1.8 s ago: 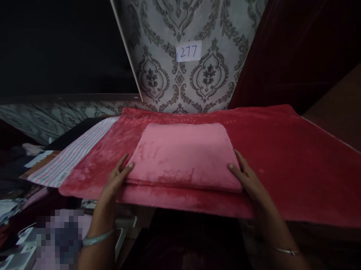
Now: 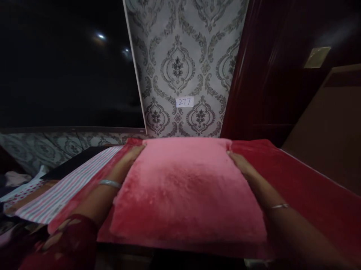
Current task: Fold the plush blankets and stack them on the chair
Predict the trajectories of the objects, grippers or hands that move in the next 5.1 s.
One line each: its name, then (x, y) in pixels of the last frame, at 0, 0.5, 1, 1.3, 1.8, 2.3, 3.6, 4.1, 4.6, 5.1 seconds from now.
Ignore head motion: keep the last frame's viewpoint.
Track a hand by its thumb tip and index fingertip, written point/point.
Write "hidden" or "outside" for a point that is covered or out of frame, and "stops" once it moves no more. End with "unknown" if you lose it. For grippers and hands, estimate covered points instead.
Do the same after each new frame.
pink plush blanket: (187, 187) (190, 196) (187, 193) stops
left hand: (149, 145)/(148, 151) (157, 159)/(153, 162) (157, 151)/(152, 150) (174, 153)/(172, 151) (154, 153)/(155, 152) (160, 150)/(160, 149) (175, 150)/(176, 148) (175, 150)/(176, 149) (180, 152)/(181, 150) (180, 153)/(181, 152)
right hand: (224, 151)/(223, 159) (215, 166)/(214, 167) (212, 152)/(213, 148) (198, 152)/(198, 148) (218, 152)/(214, 150) (224, 149)/(216, 147) (223, 150)/(215, 147) (236, 151)/(226, 148) (207, 151)/(201, 149) (241, 150)/(230, 150)

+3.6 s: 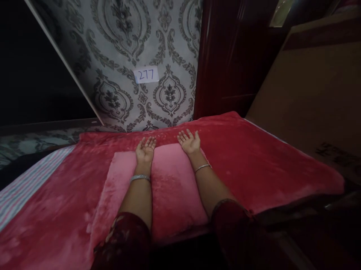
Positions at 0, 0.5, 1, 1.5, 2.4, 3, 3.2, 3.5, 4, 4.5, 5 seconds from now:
left hand: (143, 141)/(144, 139) (143, 141)/(144, 139) (149, 142)/(150, 141) (149, 143)/(150, 142) (149, 143)/(150, 142) (148, 144)/(149, 142) (149, 145)/(149, 143) (143, 148)/(142, 149) (115, 153)/(114, 151) (130, 150)/(126, 146) (126, 149)/(122, 147)
right hand: (196, 131)/(187, 129) (207, 130)/(198, 129) (179, 136)/(172, 134) (212, 129)/(202, 130) (192, 142)/(189, 142) (184, 131)/(181, 131) (195, 132)/(191, 130) (199, 133)/(195, 131) (199, 134)/(193, 132) (154, 128)/(154, 125) (182, 133)/(181, 132)

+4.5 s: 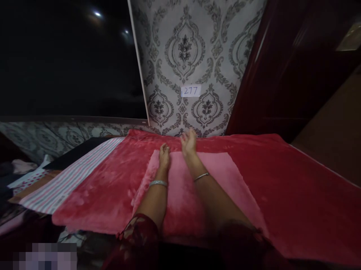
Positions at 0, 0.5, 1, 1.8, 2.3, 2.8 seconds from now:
left hand: (167, 148)/(164, 144) (164, 146)/(161, 144) (164, 146)/(161, 144) (186, 151)/(188, 148) (174, 149)/(179, 149) (156, 150)/(158, 147)
right hand: (191, 133)/(191, 131) (215, 144)/(213, 142) (242, 146)/(237, 142) (215, 149)/(208, 146) (238, 149)/(225, 147) (238, 149)/(227, 149)

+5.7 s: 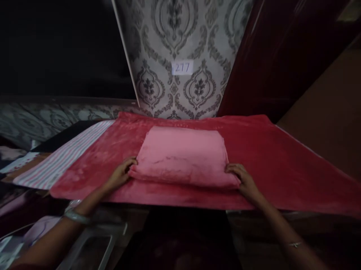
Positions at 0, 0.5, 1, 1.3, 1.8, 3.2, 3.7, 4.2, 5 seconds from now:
left hand: (135, 167)/(135, 164) (146, 177)/(150, 159) (150, 176)/(156, 162) (145, 142)/(144, 135) (148, 145)/(145, 139) (143, 152)/(142, 151) (142, 157)/(142, 156) (136, 167)/(134, 165) (135, 168)/(133, 165)
right hand: (232, 174)/(227, 170) (226, 187)/(219, 168) (230, 184)/(222, 169) (198, 120)/(195, 113) (179, 126)/(185, 120) (211, 165)/(212, 150) (252, 180)/(247, 178) (241, 187)/(240, 187) (240, 187)/(240, 187)

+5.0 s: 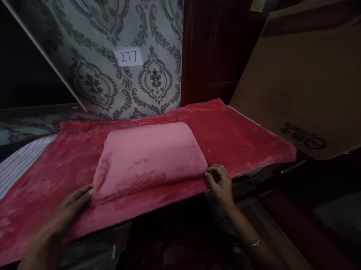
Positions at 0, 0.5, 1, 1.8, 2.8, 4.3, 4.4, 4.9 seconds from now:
right hand: (207, 171)/(207, 172) (208, 169)/(208, 173) (209, 171)/(210, 172) (160, 115)/(159, 113) (183, 115)/(179, 116) (184, 120)/(185, 119) (189, 125)/(190, 123) (191, 143)/(192, 142)

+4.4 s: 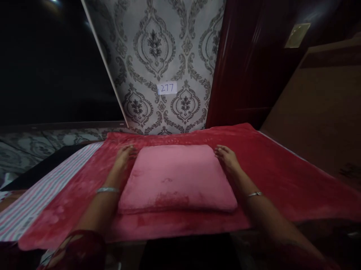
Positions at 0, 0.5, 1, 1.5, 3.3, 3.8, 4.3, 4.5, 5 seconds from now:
pink plush blanket: (177, 177) (177, 178) (178, 178) (180, 179) (175, 168) (177, 172) (179, 178) (178, 179) (176, 172)
left hand: (133, 144)/(133, 144) (138, 172)/(133, 169) (137, 168)/(134, 164) (143, 177)/(142, 173) unknown
right hand: (217, 148)/(218, 146) (218, 168)/(219, 166) (217, 167)/(216, 159) (220, 169)/(219, 164) (223, 161)/(217, 158) (223, 165)/(216, 159) (222, 162)/(213, 163) (217, 161)/(212, 161) (223, 156)/(223, 145)

